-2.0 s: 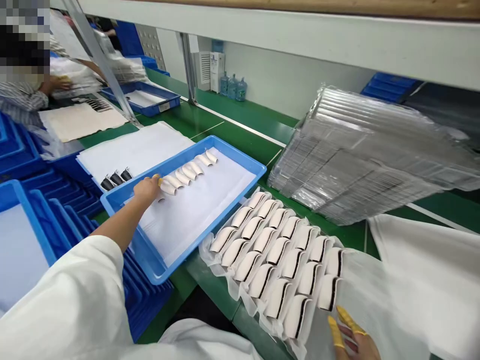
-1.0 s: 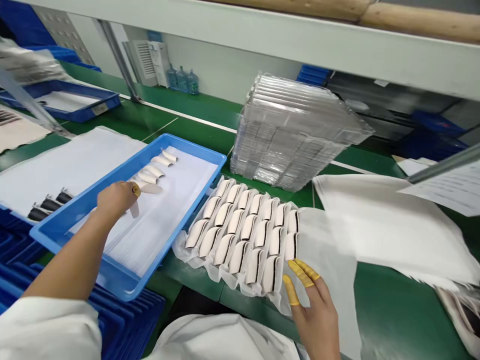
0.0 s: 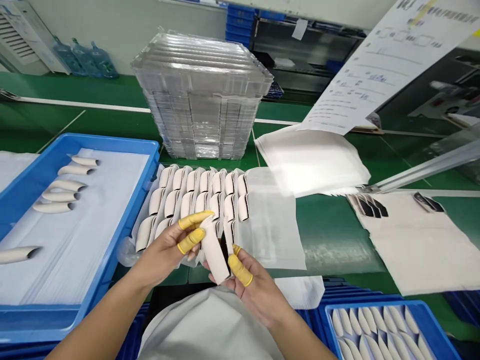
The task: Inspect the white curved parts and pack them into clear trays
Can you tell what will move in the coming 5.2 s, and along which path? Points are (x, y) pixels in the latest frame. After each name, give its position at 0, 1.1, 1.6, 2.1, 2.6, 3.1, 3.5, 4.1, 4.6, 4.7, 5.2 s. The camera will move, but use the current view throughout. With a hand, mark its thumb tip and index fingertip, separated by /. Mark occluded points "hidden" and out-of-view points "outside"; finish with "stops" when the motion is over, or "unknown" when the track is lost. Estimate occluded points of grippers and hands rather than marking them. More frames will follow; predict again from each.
white curved shell half: (229, 240) (222, 247) (218, 248) (218, 262) (236, 245) (229, 246) (228, 272) (256, 267) (247, 231) (245, 241) hidden
white curved shell half: (215, 252) (210, 250) (205, 256) (213, 251) (221, 246) (229, 255) (236, 262) (243, 269) (240, 231) (240, 241) hidden
left hand: (203, 230)/(212, 215) (216, 208)/(210, 211) (214, 207)/(213, 210) unknown
right hand: (229, 252)/(214, 243) (212, 294)/(225, 230) (233, 283)/(218, 242) (238, 277)/(205, 278) (234, 274)/(241, 235) (234, 273)/(239, 250) (242, 313)/(231, 321) (265, 285)/(244, 271) (258, 257)/(253, 258) (258, 261)/(257, 265) (250, 248)/(248, 249)

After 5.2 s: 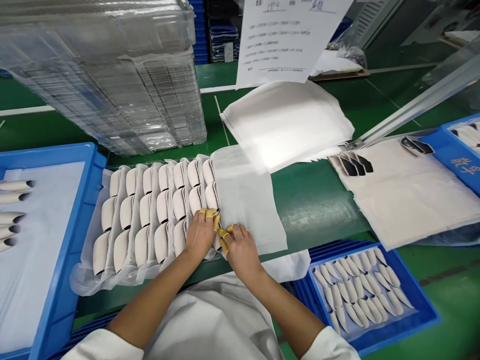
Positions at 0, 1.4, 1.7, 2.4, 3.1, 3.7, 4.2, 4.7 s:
white curved shell half: (9, 218) (9, 218) (9, 218) outside (183, 235) (164, 270) (162, 268) (166, 266)
white curved shell half: (7, 232) (7, 232) (7, 232) outside (150, 262) (160, 270) (156, 269) (160, 265)
right hand: (225, 237)/(223, 238) (241, 222)/(234, 221) unknown

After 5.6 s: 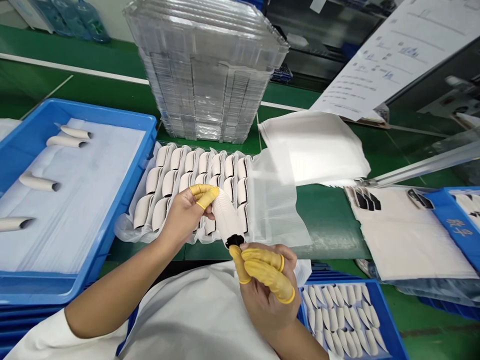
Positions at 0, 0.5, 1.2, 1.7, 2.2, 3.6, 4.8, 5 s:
white curved shell half: (231, 217) (233, 216) (230, 217) (235, 264) (237, 246) (241, 235) (257, 177) (254, 179)
white curved shell half: (223, 222) (225, 221) (220, 221) hidden hidden (234, 221) (256, 176) (254, 178)
left hand: (220, 189)/(217, 192) (224, 189)/(217, 192) (224, 185)/(220, 192) (220, 206)/(223, 207) (219, 201)/(227, 194) (234, 242)/(242, 205) (266, 160)/(261, 161) (266, 163)/(261, 162)
right hand: (243, 253)/(242, 265) (234, 246)/(243, 258) (282, 277)/(270, 262) (262, 292)/(212, 277) (263, 269)/(236, 256) (236, 263)/(255, 248) (262, 223)/(260, 213) (260, 227)/(258, 214)

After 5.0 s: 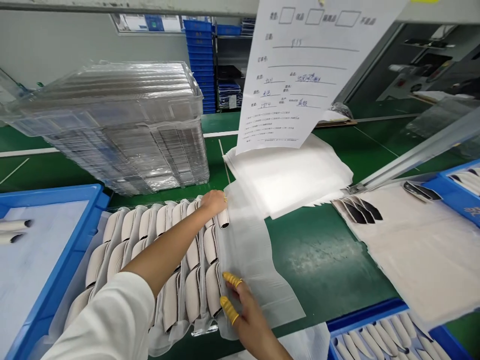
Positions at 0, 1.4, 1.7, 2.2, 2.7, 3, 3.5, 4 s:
white curved shell half: (224, 215) hidden (216, 205) stops
white curved shell half: outside outside outside outside outside (92, 310) (185, 311) (169, 324)
white curved shell half: outside outside outside outside outside outside (149, 353) (170, 330)

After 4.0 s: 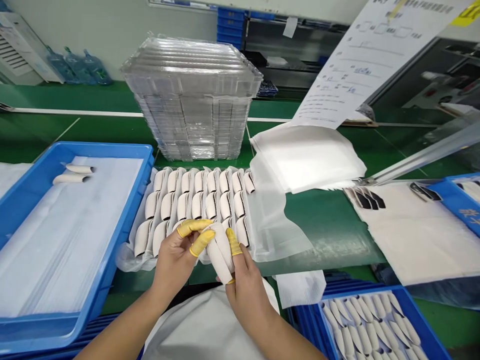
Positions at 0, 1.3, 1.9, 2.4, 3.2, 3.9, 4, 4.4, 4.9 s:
white curved shell half: (226, 247) (222, 249) (215, 262) (229, 244) (232, 246) (221, 275) (224, 276) (251, 257) (258, 212)
white curved shell half: (217, 258) (210, 251) (213, 249) (216, 247) (220, 252) (232, 258) (233, 258) (239, 261) (251, 215)
left hand: (211, 231)/(210, 221) (221, 210)/(215, 217) (201, 210)/(207, 209) (221, 246)/(206, 199) (210, 237)/(206, 212) unknown
right hand: (237, 274)/(224, 235) (211, 287)/(223, 230) (234, 278)/(202, 275) (225, 274)/(230, 236) (224, 271)/(233, 241) (230, 319)/(225, 308) (235, 320)/(233, 296) (258, 268)/(244, 253) (272, 223)/(261, 226)

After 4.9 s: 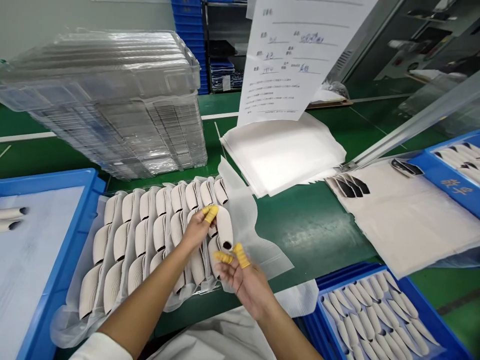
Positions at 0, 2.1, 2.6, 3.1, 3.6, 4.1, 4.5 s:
white curved shell half: (225, 228) (224, 209) stops
white curved shell half: (11, 213) (11, 213) (2, 209) (68, 199) (186, 260) (174, 283) (159, 296)
white curved shell half: (7, 226) (14, 209) outside (35, 238) (120, 252) (157, 307) (152, 302)
left hand: (219, 205)/(221, 213) outside outside (3, 225)/(20, 216) (72, 281)/(74, 267) (129, 273)/(132, 266) (124, 275)/(128, 262)

